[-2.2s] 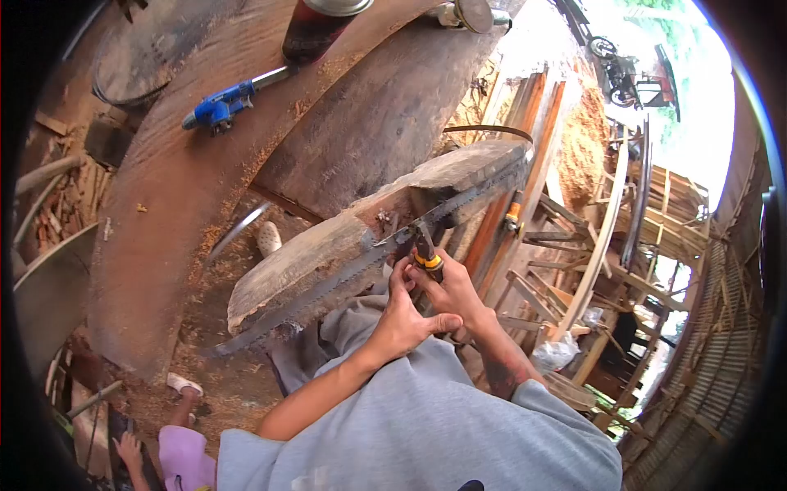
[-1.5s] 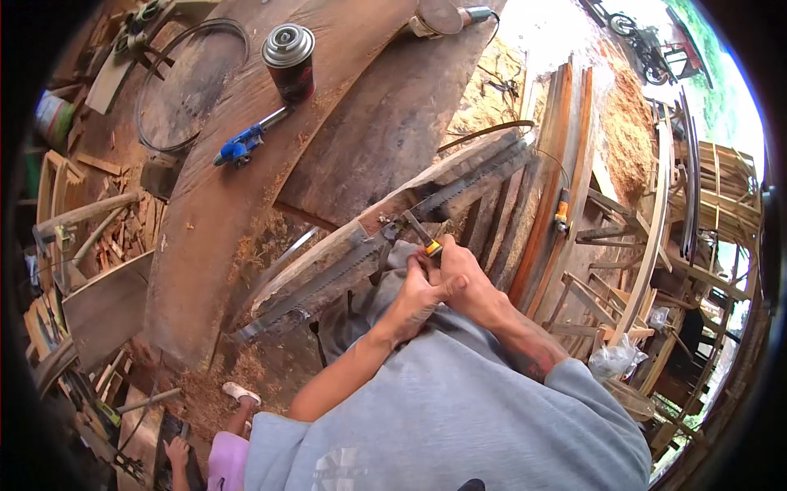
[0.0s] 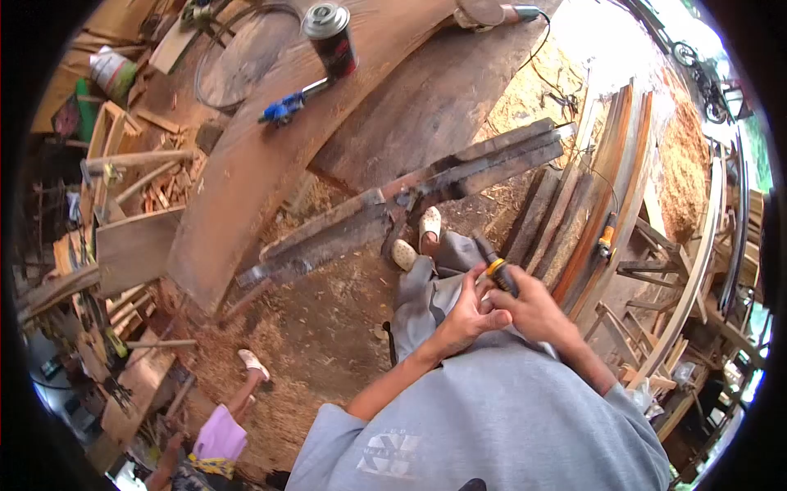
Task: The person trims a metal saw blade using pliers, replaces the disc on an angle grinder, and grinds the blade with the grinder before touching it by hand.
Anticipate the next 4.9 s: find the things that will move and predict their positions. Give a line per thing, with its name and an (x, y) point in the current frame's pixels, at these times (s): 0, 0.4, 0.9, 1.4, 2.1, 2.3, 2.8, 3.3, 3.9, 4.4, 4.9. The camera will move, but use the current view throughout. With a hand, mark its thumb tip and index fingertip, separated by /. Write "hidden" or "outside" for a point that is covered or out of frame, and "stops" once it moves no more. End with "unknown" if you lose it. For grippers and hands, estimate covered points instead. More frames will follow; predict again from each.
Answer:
yellow and black pliers: (496, 266) (576, 107) (450, 74) (464, 72) stops
worn orange angle grinder with pale head: (502, 14) (502, 14) (502, 14) (490, 16) (662, 161) (651, 247) (610, 271) (623, 251) (592, 277) (584, 273) (482, 255)
worn reddish sanding disc: (480, 10) (480, 10) (480, 10) (472, 13) (682, 126) (703, 247) (645, 237) (645, 165) (581, 198) (566, 185) (399, 193)
left hand: (505, 317)/(485, 263) (527, 315)/(518, 266) (624, 195)/(602, 168) (635, 166)/(602, 152) (566, 313)/(562, 278) (590, 325)/(577, 275) (588, 335)/(578, 303) (568, 315)/(549, 249) (543, 338)/(538, 273) (539, 360)/(546, 290) (508, 371)/(518, 325)
right hand: (494, 295)/(491, 276) (577, 131)/(578, 104) (474, 87)/(462, 59) (505, 24)/(485, 11) (654, 182)/(653, 184) (638, 245)/(634, 244) (644, 255)/(603, 241) (660, 232)/(631, 196) (629, 241)/(611, 219) (592, 245)/(584, 240) (445, 277)/(466, 256)

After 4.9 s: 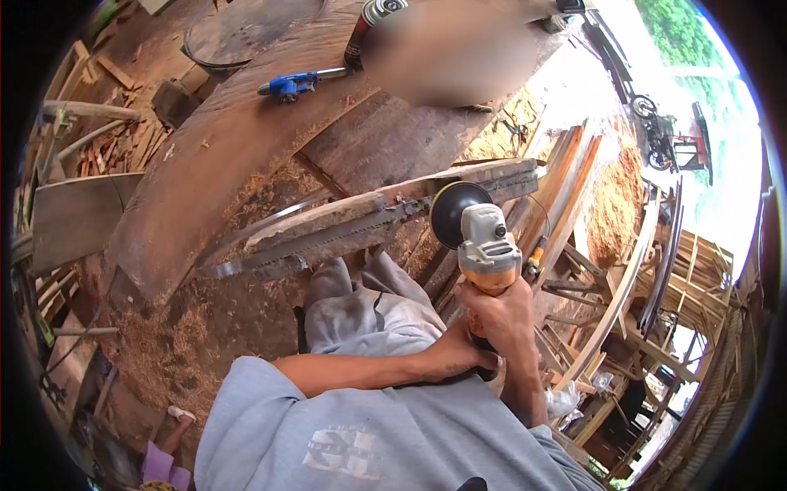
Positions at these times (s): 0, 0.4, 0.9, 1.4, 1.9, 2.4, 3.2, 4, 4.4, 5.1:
worn orange angle grinder with pale head: (489, 270) (471, 263) (638, 394) (513, 412) (482, 427) (486, 437) (469, 418) (450, 415) (451, 419) (418, 415)
worn reddish sanding disc: (459, 214) (441, 201) (682, 367) (550, 395) (511, 420) (519, 429) (513, 391) (484, 389) (489, 396) (469, 397)
left hand: (500, 365)/(502, 328) (482, 368)/(492, 336) (585, 434)/(597, 397) (459, 429)/(467, 395) (428, 441)/(437, 414) (428, 448)/(433, 425) (410, 436)/(414, 415) (397, 431)/(402, 415) (396, 428)/(403, 411) (368, 428)/(378, 396)
right hand: (461, 287)/(473, 269) (445, 279)/(465, 266) (638, 379)/(641, 370) (509, 396)/(519, 379) (471, 412)/(485, 397) (474, 425)/(482, 413) (447, 402)/(461, 390) (430, 405)/(439, 389) (427, 412)/(442, 397) (429, 415)/(422, 392)

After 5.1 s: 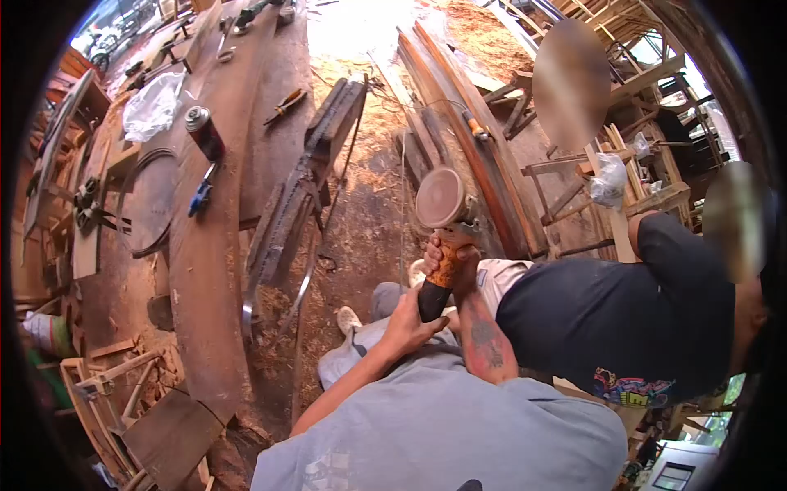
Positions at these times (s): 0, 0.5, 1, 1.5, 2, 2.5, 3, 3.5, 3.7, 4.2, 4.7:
worn orange angle grinder with pale head: (446, 259) (462, 258) (457, 257) (454, 256) (442, 247) (436, 240) (433, 264) (425, 260) (421, 258) (413, 253) (420, 255)
worn reddish sanding disc: (439, 198) (465, 209) (459, 202) (458, 194) (450, 193) (439, 201) (393, 229) (393, 215) (398, 211) (401, 214) (374, 221)
left hand: (445, 319)/(424, 289) (454, 321)/(429, 292) (460, 314)/(432, 288) (446, 235)/(432, 212) (424, 209)/(431, 187) (403, 216)/(418, 183) (379, 228)/(394, 207) (359, 192)/(353, 177) (377, 193)/(369, 179) (383, 191)/(384, 174) (363, 194)/(356, 181)
right hand: (462, 254)/(436, 246) (482, 257)/(457, 247) (480, 248)/(455, 241) (479, 249)/(451, 238) (466, 238)/(438, 232) (465, 235)/(433, 232) (447, 265)/(412, 258) (445, 258)/(409, 250) (441, 255)/(407, 249) (462, 229)/(441, 214) (458, 240)/(432, 234)

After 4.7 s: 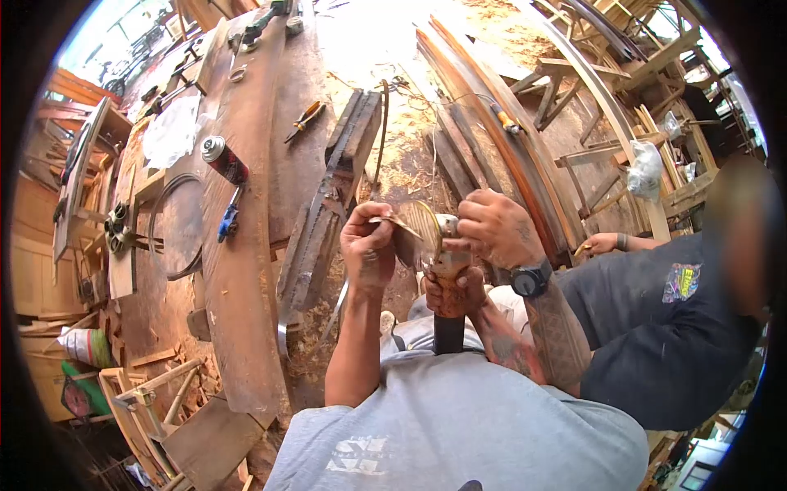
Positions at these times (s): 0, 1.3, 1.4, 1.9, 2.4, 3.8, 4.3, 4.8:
worn orange angle grinder with pale head: (450, 282) (450, 274) (451, 274) (461, 291) (517, 218) (486, 108) (543, 134) (540, 150)
worn reddish sanding disc: (405, 238) (239, 299) stops
left hand: (388, 220)/(380, 207) (243, 288)/(218, 270) (301, 286)/(286, 263) (406, 250)/(403, 235) (485, 156)/(491, 148) (456, 53)/(463, 58) (516, 66)/(504, 64) (540, 145)/(526, 131)
right hand: (489, 266)/(461, 259) (426, 290)/(435, 275) (421, 294)/(431, 281) (434, 307)/(439, 286) (519, 218)/(511, 193) (491, 90)/(490, 87) (550, 111)/(540, 113) (534, 132)/(535, 139)

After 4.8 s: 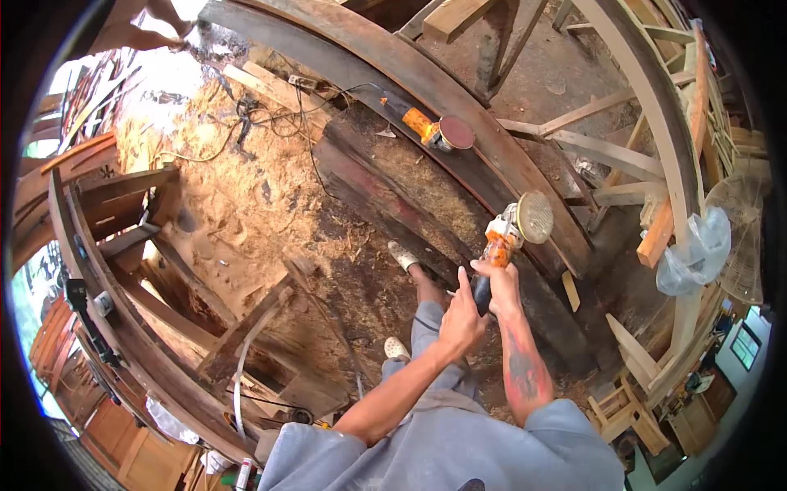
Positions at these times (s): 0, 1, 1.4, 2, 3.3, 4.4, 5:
worn orange angle grinder with pale head: (498, 248) (521, 170) (518, 151) (518, 151) hidden hidden hidden
orange angle grinder with dark grey head: (421, 124) (421, 124) (419, 125) (354, 301) outside outside outside
left hand: (486, 315)/(457, 270) (410, 363)/(395, 347) (415, 371)/(399, 362) (387, 380)/(347, 369) outside outside outside
right hand: (476, 262)/(481, 259) (508, 191)/(536, 178) (457, 123)/(452, 130) (392, 314)/(409, 305) outside outside outside

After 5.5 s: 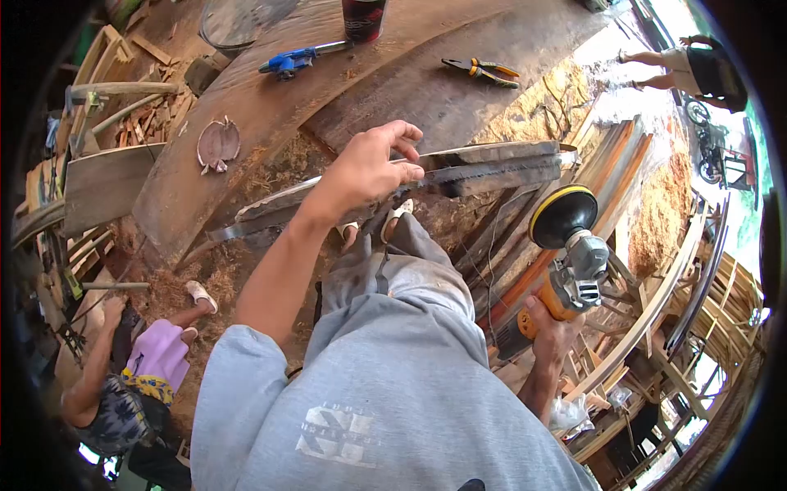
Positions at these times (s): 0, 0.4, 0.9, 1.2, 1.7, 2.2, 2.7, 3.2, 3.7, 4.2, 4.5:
orange angle grinder with dark grey head: (559, 298) (558, 291) (566, 316) (519, 286) (468, 245) (460, 239) stops
left hand: (418, 172)/(417, 142) (475, 264)/(478, 230) (464, 369)/(511, 308) (444, 360)/(477, 298) (462, 358)/(478, 317) (463, 347)/(476, 320) (466, 337)/(475, 314) (467, 344)/(479, 314) (468, 345)/(477, 315) (467, 352)/(479, 318) (478, 338)/(484, 314)
right hand: (528, 301)/(543, 286) (536, 292)/(546, 281) (563, 310)/(567, 285) (477, 289)/(489, 282) (431, 261)/(461, 246) (426, 258)/(461, 240) stops

